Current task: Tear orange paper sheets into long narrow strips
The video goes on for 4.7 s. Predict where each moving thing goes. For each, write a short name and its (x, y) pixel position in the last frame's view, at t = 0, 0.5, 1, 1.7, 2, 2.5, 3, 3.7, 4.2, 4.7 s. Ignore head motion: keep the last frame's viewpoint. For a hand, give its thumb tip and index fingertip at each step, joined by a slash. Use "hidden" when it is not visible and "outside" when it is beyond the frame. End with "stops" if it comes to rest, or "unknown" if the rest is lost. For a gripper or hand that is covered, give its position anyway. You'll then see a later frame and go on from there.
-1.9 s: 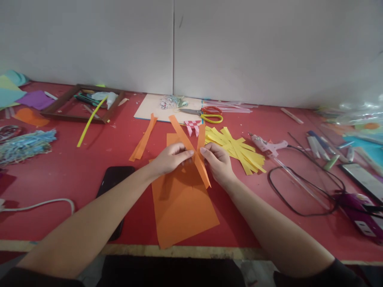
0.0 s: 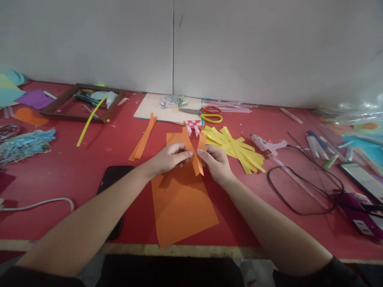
narrow orange paper strips: (194, 152) (193, 152) (194, 151) (193, 147) (194, 147) (192, 146) (193, 144) (192, 143) (191, 143) (198, 154)
left hand: (198, 153)/(186, 158) (202, 156)/(189, 164) (198, 152)/(188, 160) (200, 157)/(184, 163) (199, 157)/(185, 162) (198, 151)/(187, 159) (197, 153)/(189, 159) (202, 161)/(190, 165) (198, 152)/(185, 159) (202, 162)/(187, 170)
right hand: (199, 149)/(205, 162) (199, 149)/(204, 161) (198, 149)/(205, 161) (196, 152)/(204, 164) (197, 150)/(207, 163) (199, 151)/(200, 160) (198, 151)/(201, 162) (198, 151)/(202, 161) (191, 158)/(200, 164) (202, 145)/(197, 156)

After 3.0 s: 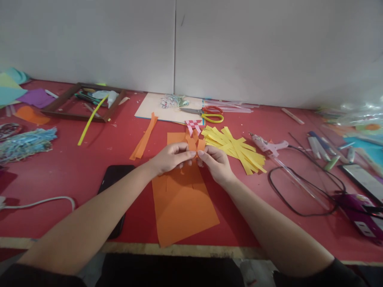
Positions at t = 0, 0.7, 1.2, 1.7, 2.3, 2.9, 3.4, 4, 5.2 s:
narrow orange paper strips: (194, 144) (193, 143) (192, 143) (199, 154) (199, 137) (146, 132) stops
wide orange paper strip: (180, 171) (180, 171) (180, 171) (180, 171) (180, 171) (180, 171) (178, 160) (188, 150) (189, 151)
left hand: (198, 153)/(190, 159) (203, 161)/(191, 164) (199, 152)/(186, 159) (202, 162)/(188, 169) (195, 150)/(187, 156) (142, 142)/(139, 134) (171, 141)/(168, 131) (172, 126)/(176, 137) (176, 145)/(172, 141)
right hand: (199, 151)/(202, 162) (199, 151)/(203, 161) (191, 158)/(201, 164) (203, 145)/(198, 155) (202, 148)/(196, 148) (187, 163)/(183, 156) (181, 172)/(179, 153) (198, 150)/(196, 142) (192, 158)/(198, 139)

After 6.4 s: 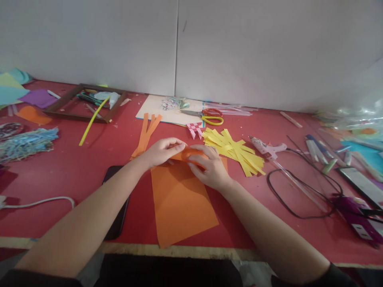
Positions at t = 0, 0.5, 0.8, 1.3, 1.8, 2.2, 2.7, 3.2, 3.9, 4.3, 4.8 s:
wide orange paper strip: (190, 155) (190, 156) (196, 155) (208, 144) (210, 147) (212, 147) (213, 147) (213, 146) (208, 144) (210, 144) (228, 140)
left hand: (186, 147)/(186, 148) (189, 163)/(191, 154) (187, 154)/(185, 154) (191, 151)/(185, 150) (193, 155)/(188, 145) (193, 154)/(189, 144) (192, 154)/(190, 145) (192, 154)/(189, 146) (191, 167)/(196, 166) (192, 168)/(196, 167) (190, 155)/(190, 153)
right hand: (192, 162)/(188, 160) (196, 161)/(190, 161) (197, 159)/(192, 153) (189, 161)/(190, 162) (201, 151)/(202, 154) (202, 149)/(202, 152) (202, 148)/(202, 152) (202, 148)/(202, 152) (195, 153)/(196, 156) (198, 151)/(200, 153) (217, 139)/(219, 145)

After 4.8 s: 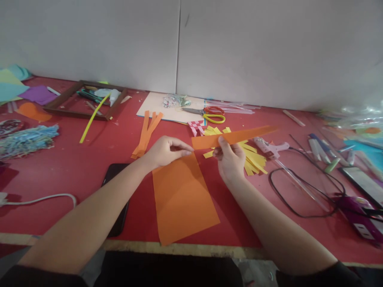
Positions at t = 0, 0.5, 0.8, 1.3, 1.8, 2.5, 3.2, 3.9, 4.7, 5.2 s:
wide orange paper strip: (231, 138) (217, 140) (209, 136) (206, 147) (191, 159) (193, 159) (192, 162) (190, 167) (195, 167) (208, 194)
left hand: (192, 153)/(191, 151) (199, 162)/(189, 161) (197, 158)/(188, 157) (197, 170)/(196, 166) (201, 162)/(186, 164) (199, 163)/(197, 154) (197, 164)/(204, 152) (198, 168)/(205, 146) (200, 165)/(202, 144) (195, 155)/(187, 155)
right hand: (219, 137)/(221, 143) (204, 147)/(205, 152) (197, 151)/(199, 162) (213, 139)/(215, 149) (203, 146)/(207, 156) (208, 142)/(213, 155) (206, 143)/(208, 151) (211, 141)/(214, 147) (212, 141)/(216, 147) (198, 152)/(200, 156)

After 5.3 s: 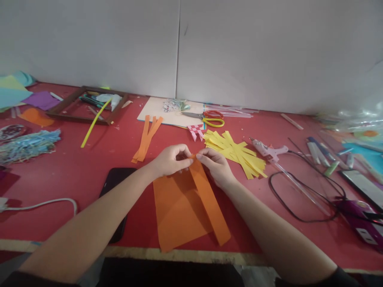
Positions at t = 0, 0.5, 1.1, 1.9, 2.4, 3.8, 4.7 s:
wide orange paper strip: (209, 199) (215, 201) (217, 203) (210, 194) (191, 163) (166, 138) (211, 198)
large orange paper sheet: (184, 206) (184, 206) (184, 206) (184, 206) (179, 199) (173, 198) (173, 198)
left hand: (194, 160)/(187, 160) (195, 163)/(190, 165) (196, 164)/(191, 167) (193, 155)/(189, 159) (173, 132)/(170, 138) (164, 126)/(156, 136) (200, 160)/(191, 160)
right hand: (197, 155)/(199, 158) (195, 158)/(197, 161) (196, 162)/(198, 163) (197, 159)/(199, 162) (198, 162)/(199, 163) (202, 162)/(203, 162) (198, 158)/(199, 159)

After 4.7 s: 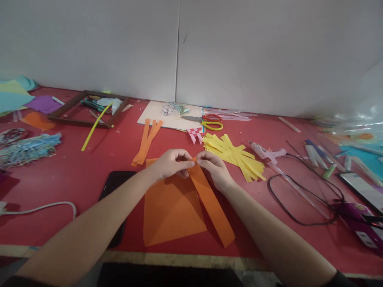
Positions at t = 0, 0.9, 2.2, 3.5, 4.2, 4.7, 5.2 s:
wide orange paper strip: (210, 202) (208, 203) (186, 159) (198, 172) (198, 177) (203, 188) (208, 181)
left hand: (199, 164)/(190, 164) (196, 161)/(192, 165) (190, 148)/(177, 152) (198, 157)/(194, 158) (185, 150)/(184, 141) (193, 158)/(189, 151) (193, 158)/(188, 150)
right hand: (197, 161)/(198, 162) (198, 163)/(199, 165) (197, 164)/(199, 165) (197, 155)/(197, 163) (197, 157)/(198, 163) (201, 155)/(190, 161) (202, 155)/(197, 159)

